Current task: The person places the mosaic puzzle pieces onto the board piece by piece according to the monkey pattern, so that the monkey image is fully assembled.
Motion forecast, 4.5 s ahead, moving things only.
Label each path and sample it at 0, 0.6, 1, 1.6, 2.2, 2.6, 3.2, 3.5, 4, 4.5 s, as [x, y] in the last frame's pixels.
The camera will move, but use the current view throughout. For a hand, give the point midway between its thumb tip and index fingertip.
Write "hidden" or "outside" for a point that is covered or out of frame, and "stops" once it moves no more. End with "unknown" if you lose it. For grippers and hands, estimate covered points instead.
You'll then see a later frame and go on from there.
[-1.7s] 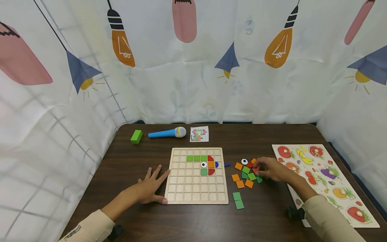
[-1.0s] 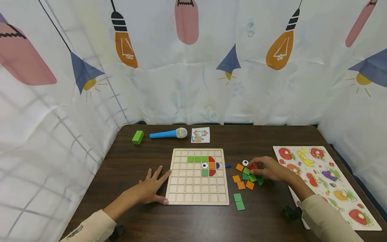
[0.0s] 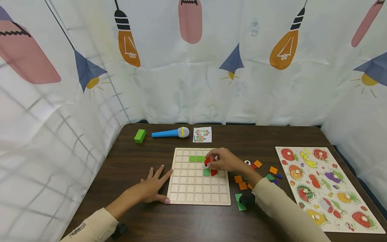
red quarter-circle tile: [207, 161] [192, 157] [188, 157] [185, 159] stops
right hand: [201, 163] [185, 158] [181, 158] [181, 160] [182, 159] [191, 157] [230, 156] [246, 158] [254, 165] [253, 165]

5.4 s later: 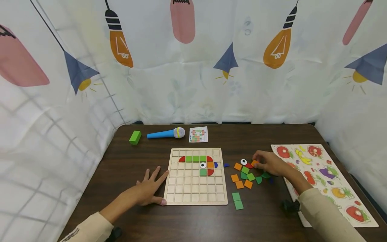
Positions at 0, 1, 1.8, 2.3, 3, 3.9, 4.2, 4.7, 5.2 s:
orange square tile: [255, 163] [241, 162] [216, 169] [197, 167] [181, 164] stops
right hand: [249, 164] [235, 164] [209, 172] [190, 169] [176, 167] [175, 168] [176, 168] [176, 168] [200, 163]

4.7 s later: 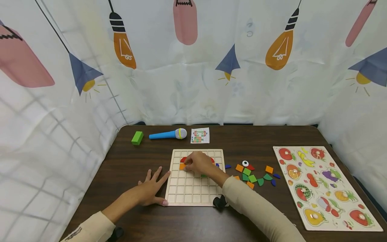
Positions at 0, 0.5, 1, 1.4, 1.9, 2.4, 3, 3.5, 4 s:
blue semicircle tile: [228, 167] [228, 166] [227, 166] [227, 166] [227, 166] [228, 166] [215, 163] [188, 162] [178, 165]
right hand: [177, 168] [201, 164] [222, 167] [222, 167] [222, 168] [223, 170] [208, 165] [180, 165] [171, 168]

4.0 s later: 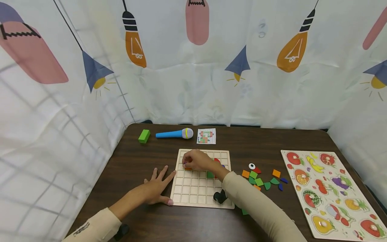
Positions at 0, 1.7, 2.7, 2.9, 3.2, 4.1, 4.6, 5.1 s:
right hand: [177, 167] [174, 168] [175, 168] [175, 168] [175, 168] [182, 163] [189, 161] [217, 163]

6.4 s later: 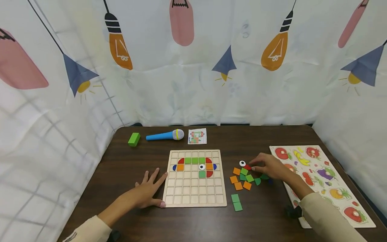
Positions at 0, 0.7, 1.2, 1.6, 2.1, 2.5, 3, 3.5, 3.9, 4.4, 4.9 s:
red quarter-circle tile: [248, 167] [249, 166] [250, 164] [241, 163] [221, 171] [202, 172] [187, 171] [182, 173] [183, 174] [181, 173] [180, 173]
right hand: [246, 168] [245, 169] [244, 168] [233, 167] [213, 175] [194, 176] [178, 176] [174, 177] stops

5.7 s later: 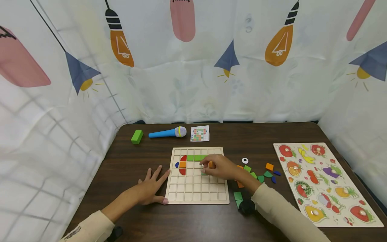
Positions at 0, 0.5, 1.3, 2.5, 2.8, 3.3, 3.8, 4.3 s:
light green square tile: [247, 169] [247, 169] [247, 170] [245, 167] [238, 168] [217, 172] [200, 175] [191, 172]
right hand: [195, 170] [234, 168] [242, 171] [238, 170] [229, 171] [210, 175] [194, 177] [185, 175]

